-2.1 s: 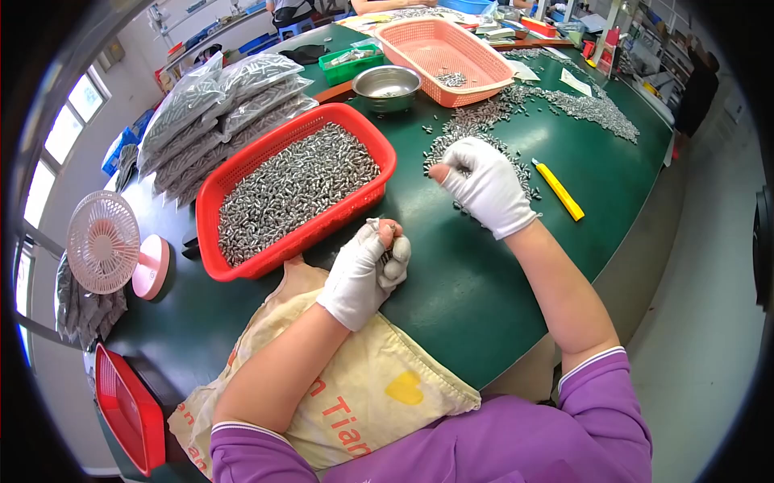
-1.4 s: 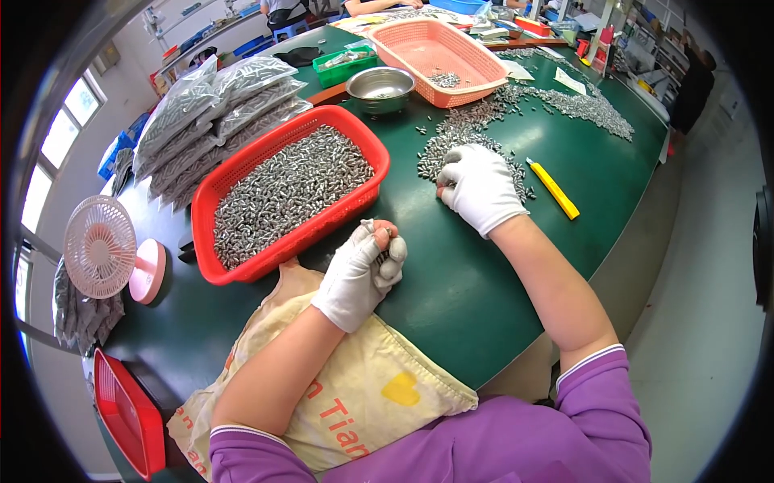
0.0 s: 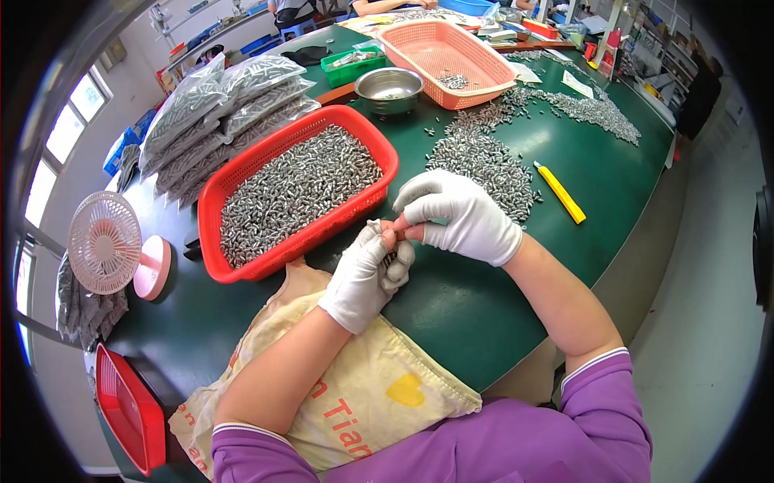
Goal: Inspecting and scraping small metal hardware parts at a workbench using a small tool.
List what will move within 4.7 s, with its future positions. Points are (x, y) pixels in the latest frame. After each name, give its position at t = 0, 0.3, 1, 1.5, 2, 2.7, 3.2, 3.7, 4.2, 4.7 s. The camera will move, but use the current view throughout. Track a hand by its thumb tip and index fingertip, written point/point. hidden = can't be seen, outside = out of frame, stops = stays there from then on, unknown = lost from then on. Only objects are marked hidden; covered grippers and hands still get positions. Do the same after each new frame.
right hand: (412, 237)/(408, 223) (423, 206)/(420, 198) (467, 211)/(470, 206) (418, 227)/(421, 214) (411, 231)/(417, 218) (427, 199)/(421, 187) (415, 200)/(414, 189) (412, 232)/(408, 220) (408, 237)/(408, 225) (411, 232)/(407, 220)

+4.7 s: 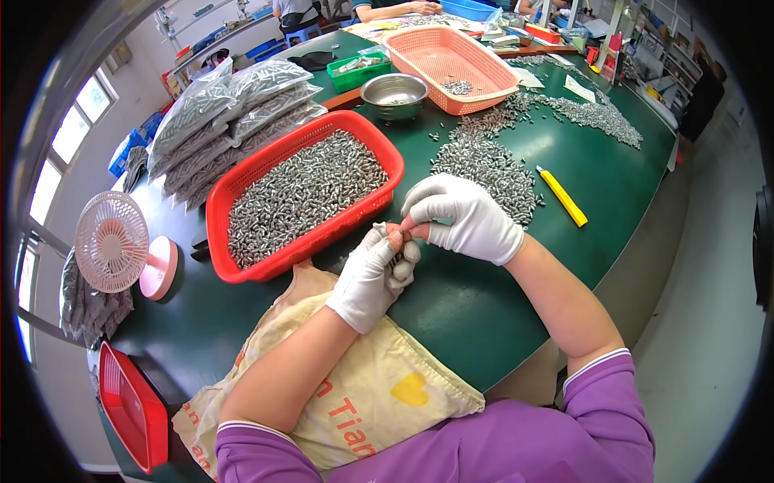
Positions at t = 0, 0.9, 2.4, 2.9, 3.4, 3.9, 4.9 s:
yellow utility knife: (562, 197) (562, 197) (559, 320) (494, 353) (484, 351) stops
handful of small metal parts: (395, 258) (354, 205) hidden hidden hidden hidden hidden
left hand: (398, 231)/(400, 236) (359, 184)/(365, 191) (439, 330)/(438, 319) (435, 330)/(438, 323) unknown
right hand: (416, 235)/(412, 223) (451, 162)/(455, 158) (557, 340)/(556, 299) (508, 381)/(500, 347) (501, 384)/(493, 347) (507, 380)/(493, 353) (506, 373)/(489, 346)

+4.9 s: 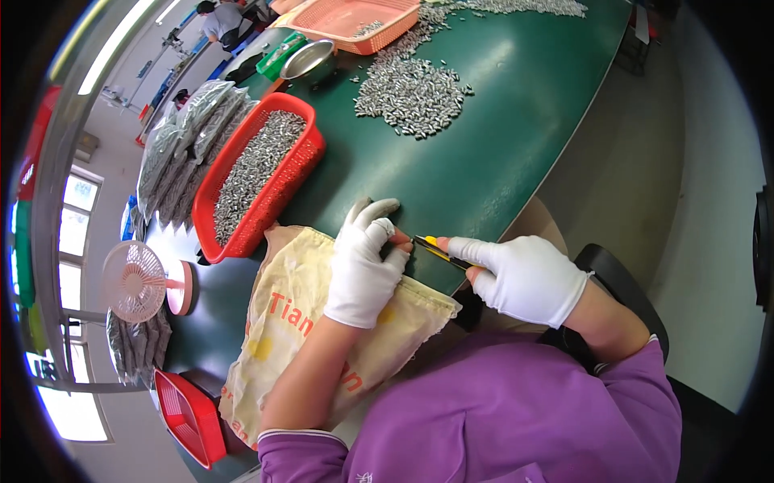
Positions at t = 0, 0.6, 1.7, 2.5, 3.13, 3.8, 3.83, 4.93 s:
yellow utility knife: (441, 251) (371, 171) (362, 172) (362, 172) (362, 172) (332, 170) (334, 168) (364, 171)
left hand: (402, 247)/(396, 241) (395, 219)/(384, 218) (386, 199)/(387, 192) (358, 194)/(369, 189) (489, 453)/(475, 439) outside outside outside
right hand: (476, 272)/(452, 248) (395, 178)/(373, 150) (403, 114)/(404, 112) (371, 115)/(373, 110) (376, 105)/(363, 101) (340, 208)/(339, 208) (344, 204)/(344, 204) (232, 480)/(225, 474)

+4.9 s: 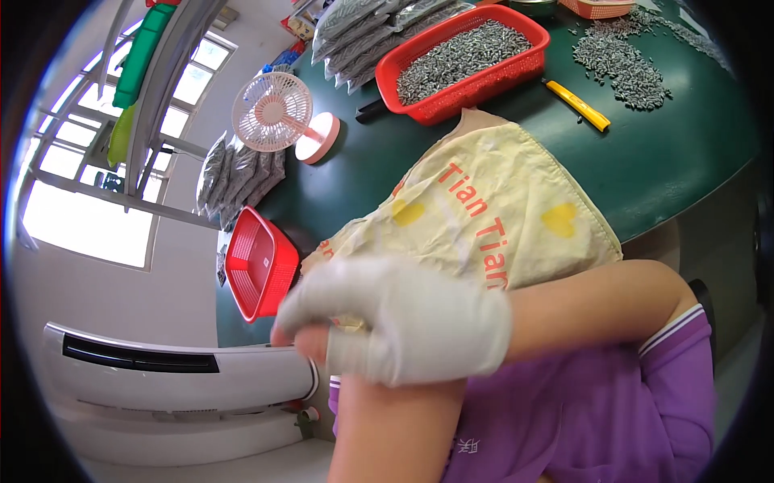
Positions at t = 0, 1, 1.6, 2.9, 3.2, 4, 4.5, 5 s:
yellow printed cloth: (472, 217) (438, 239) (373, 373) (449, 222) (451, 214) (464, 210) (458, 217) (499, 213)
left hand: outside/(501, 477) (328, 305)/(333, 304) (203, 379)/(204, 370) (384, 239)/(386, 231) (372, 199)/(374, 194) (391, 198)/(390, 199) (383, 125)/(389, 117) (605, 118)/(608, 124)
right hand: (330, 328)/(316, 318) (489, 152)/(476, 139) (363, 373)/(358, 369) (493, 239)/(475, 212) (543, 268)/(523, 252) (539, 281)/(524, 264) (543, 289)/(527, 272) (626, 119)/(622, 111)

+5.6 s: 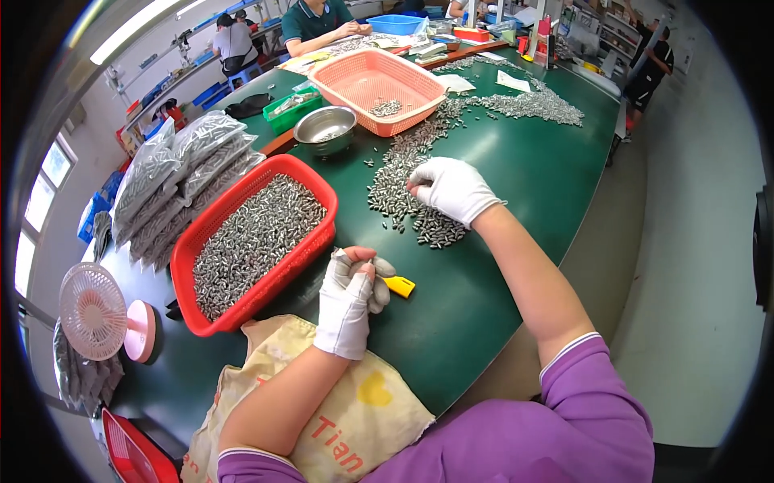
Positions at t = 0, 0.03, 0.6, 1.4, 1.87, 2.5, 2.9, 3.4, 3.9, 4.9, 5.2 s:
left hand: (368, 263)/(370, 252) (366, 261)/(367, 250) (366, 253)/(368, 247) (360, 251)/(366, 249) (358, 245)/(366, 250) (355, 243)/(365, 253) (351, 241)/(362, 248) (349, 241)/(364, 248) (347, 240)/(363, 246) (352, 243)/(363, 245) (359, 245)/(365, 246)
right hand: (412, 191)/(412, 187) (411, 196)/(410, 191) (404, 228)/(403, 224) (371, 250)/(369, 241) (374, 239)/(369, 229) (378, 248)/(371, 240) (396, 222)/(393, 215) (397, 225)/(394, 220) (387, 217)/(381, 205) (394, 226)/(390, 218) (379, 232)/(378, 224)

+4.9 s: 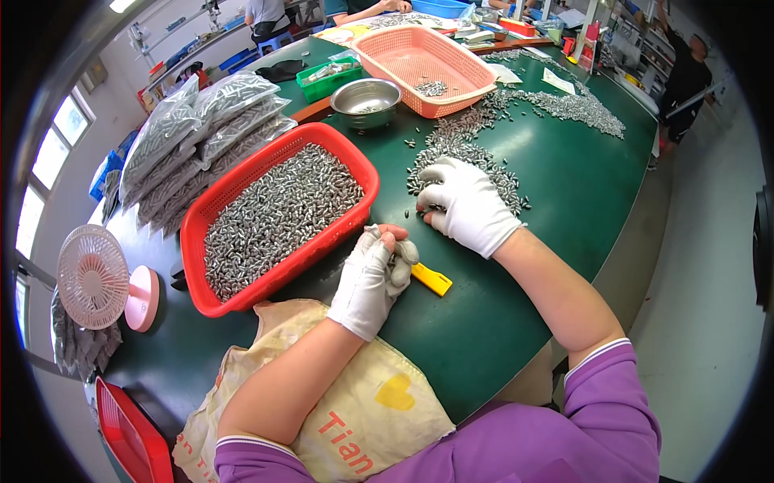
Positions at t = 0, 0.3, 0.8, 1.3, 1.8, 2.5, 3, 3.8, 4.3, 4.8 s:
yellow utility knife: (429, 278) (429, 278) (429, 278) (429, 278) (429, 278) (429, 278) (429, 278) (411, 256) (434, 219) (553, 355)
left hand: (390, 229)/(400, 232) (397, 233)/(403, 234) (405, 234)/(407, 239) (395, 227)/(403, 239) (395, 229)/(403, 239) (398, 232)/(402, 240) (399, 232)/(404, 238) (381, 229)/(382, 230) (425, 278)/(422, 270) (454, 328)/(450, 321)
right hand: (432, 215)/(429, 205) (418, 220)/(417, 211) (412, 238)/(407, 224) (414, 240)/(409, 226) (415, 237)/(411, 223) (416, 239)/(415, 227) (417, 239)/(415, 229) (418, 274)/(421, 248) (454, 249)/(453, 226) (566, 359)/(539, 356)

